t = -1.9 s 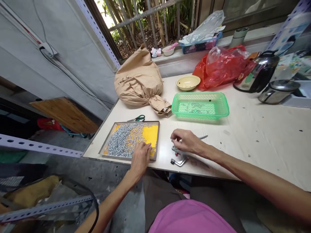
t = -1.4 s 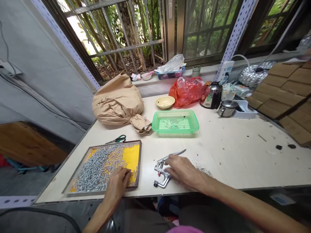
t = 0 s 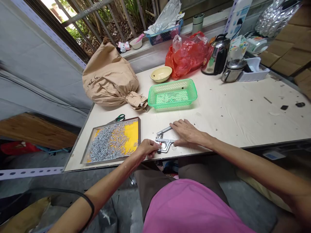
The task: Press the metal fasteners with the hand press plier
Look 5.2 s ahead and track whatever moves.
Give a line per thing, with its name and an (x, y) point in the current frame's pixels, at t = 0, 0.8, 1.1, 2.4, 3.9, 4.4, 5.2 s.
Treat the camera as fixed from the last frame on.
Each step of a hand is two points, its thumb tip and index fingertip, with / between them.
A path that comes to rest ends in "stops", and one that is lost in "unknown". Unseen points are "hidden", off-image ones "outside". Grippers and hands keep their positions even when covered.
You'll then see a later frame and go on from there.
silver hand press plier: (166, 140) (171, 136) (171, 136) (159, 145) (163, 141) stops
small metal fastener: (160, 146) hidden hidden (149, 134) hidden hidden hidden
small metal fastener: hidden hidden hidden hidden (151, 145) (159, 146) (159, 147)
left hand: (164, 146)/(158, 151) (167, 140)/(170, 129) (169, 138)/(170, 136) (132, 147)/(134, 146) (152, 143)/(151, 145) (161, 145)/(156, 150) (161, 145)/(156, 151)
right hand: (175, 145)/(170, 127) (172, 144)/(173, 130) (171, 139)/(173, 133) (153, 133)/(152, 135) (167, 140)/(165, 137) (179, 143)/(178, 144) (173, 144)/(170, 132)

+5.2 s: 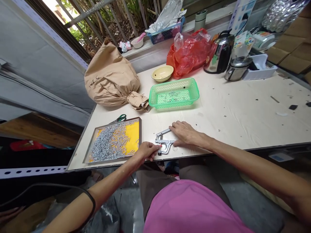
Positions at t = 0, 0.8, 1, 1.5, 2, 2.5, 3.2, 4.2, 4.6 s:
silver hand press plier: (166, 141) (175, 139) (174, 139) (164, 141) (164, 141) (164, 141) (167, 141) (167, 141) (175, 137)
left hand: (162, 145)/(158, 152) (177, 145)/(175, 135) (177, 142)/(173, 140) (178, 149)/(183, 144) (178, 168)/(181, 164) (136, 141)/(138, 143) (163, 144)/(160, 148) (161, 144)/(159, 146) (174, 144)/(175, 133)
right hand: (174, 144)/(171, 132) (178, 142)/(177, 135) (176, 140)/(179, 139) (180, 127)/(181, 128) (158, 147)/(160, 147) (158, 110)/(153, 109) (177, 143)/(176, 143) (174, 142)/(171, 129) (178, 143)/(176, 133)

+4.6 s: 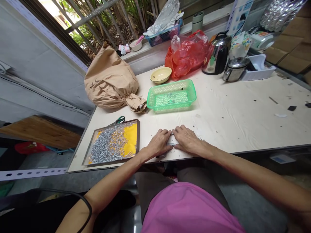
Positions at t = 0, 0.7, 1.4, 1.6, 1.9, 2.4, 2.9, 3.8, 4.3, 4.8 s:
silver hand press plier: (171, 140) (164, 139) (152, 144) (144, 145) (144, 145) (159, 146) (163, 144) (162, 143) (171, 140) (172, 138)
small metal fastener: hidden hidden hidden hidden hidden (138, 142) (158, 148) (158, 150) hidden hidden
left hand: (172, 146)/(173, 135) (175, 148)/(178, 142) (185, 163)/(184, 152) (171, 156)/(172, 149) (128, 143)/(128, 144) (136, 142)/(137, 143) (159, 148)/(156, 153) (160, 148)/(156, 155) (174, 145)/(173, 135) (175, 138)/(172, 140)
right hand: (175, 145)/(174, 136) (177, 133)/(177, 132) (149, 152)/(151, 153) (147, 126)/(147, 127) (163, 111)/(161, 108) (174, 150)/(174, 149) (176, 146)/(175, 147) (172, 145)/(171, 132) (175, 145)/(173, 134) (175, 139)/(176, 137)

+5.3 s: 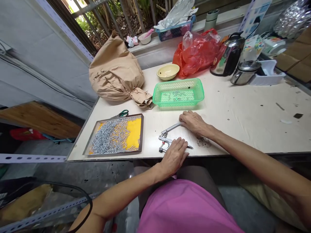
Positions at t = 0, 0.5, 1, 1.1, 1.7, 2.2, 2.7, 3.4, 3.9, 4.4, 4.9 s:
silver hand press plier: (168, 139) (163, 140) (165, 142) (165, 142) (169, 138) (170, 138) (170, 139) (175, 139) (178, 138) (169, 137) (166, 141)
small metal fastener: hidden hidden hidden hidden (155, 140) (162, 145) (163, 146) hidden hidden hidden hidden
left hand: (188, 155)/(190, 145) (192, 168)/(192, 156) (129, 135)/(130, 136) (129, 134)/(130, 136) (154, 138)/(153, 140) (165, 144)/(162, 147) (166, 145)/(160, 150) (174, 146)/(176, 132) (181, 141)/(177, 138) (182, 148)/(185, 141) (192, 163)/(190, 150)
right hand: (183, 123)/(182, 122) (155, 146)/(155, 149) (169, 103)/(167, 101) (169, 120)/(168, 120) (179, 143)/(179, 144) (180, 143)/(179, 144) (176, 146)/(175, 132) (179, 143)/(174, 128) (181, 139)/(183, 137) (183, 135)/(184, 133) (164, 143)/(165, 144)

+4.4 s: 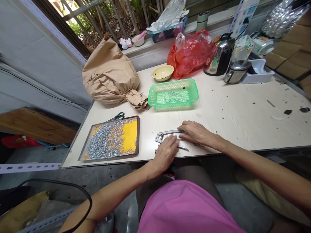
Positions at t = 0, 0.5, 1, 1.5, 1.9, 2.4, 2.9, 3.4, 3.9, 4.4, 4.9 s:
silver hand press plier: (165, 138) (163, 143) (165, 144) (164, 145) (164, 144) (165, 141) (166, 138) (166, 138) (166, 138) (175, 135) (174, 137)
small metal fastener: hidden hidden hidden hidden (131, 143) (157, 146) (160, 145) (160, 145) (160, 145) hidden hidden
left hand: (178, 149)/(182, 142) (189, 164)/(187, 150) (161, 152)/(164, 146) (134, 147)/(136, 147) (131, 143)/(131, 144) (159, 145)/(156, 147) (163, 145)/(158, 149) (164, 145)/(157, 149) (160, 142)/(158, 145) (175, 142)/(176, 129) (176, 138)/(175, 136)
right hand: (179, 136)/(180, 133) (160, 145)/(161, 146) (150, 107)/(146, 105) (167, 123)/(164, 120) (172, 131)/(169, 130) (179, 145)/(178, 146) (179, 141)/(179, 142) (177, 144)/(172, 125) (177, 141)/(173, 129) (181, 141)/(178, 132) (180, 137)/(181, 136)

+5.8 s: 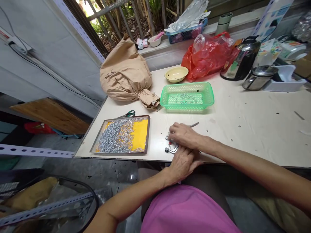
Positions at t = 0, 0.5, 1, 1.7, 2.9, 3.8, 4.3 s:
silver hand press plier: (174, 142) (171, 144) (171, 144) (176, 140) stops
left hand: (204, 164)/(202, 152) (135, 133)/(136, 133) (132, 132)/(134, 133) (172, 142)/(168, 146) (172, 144)/(166, 147) (174, 145)/(167, 148) (170, 142)/(166, 147)
right hand: (173, 139)/(173, 140) (164, 133)/(164, 134) (179, 112)/(177, 110) (185, 145)/(186, 146) (186, 142)/(186, 145) (184, 146)/(182, 125) (185, 143)/(184, 133)

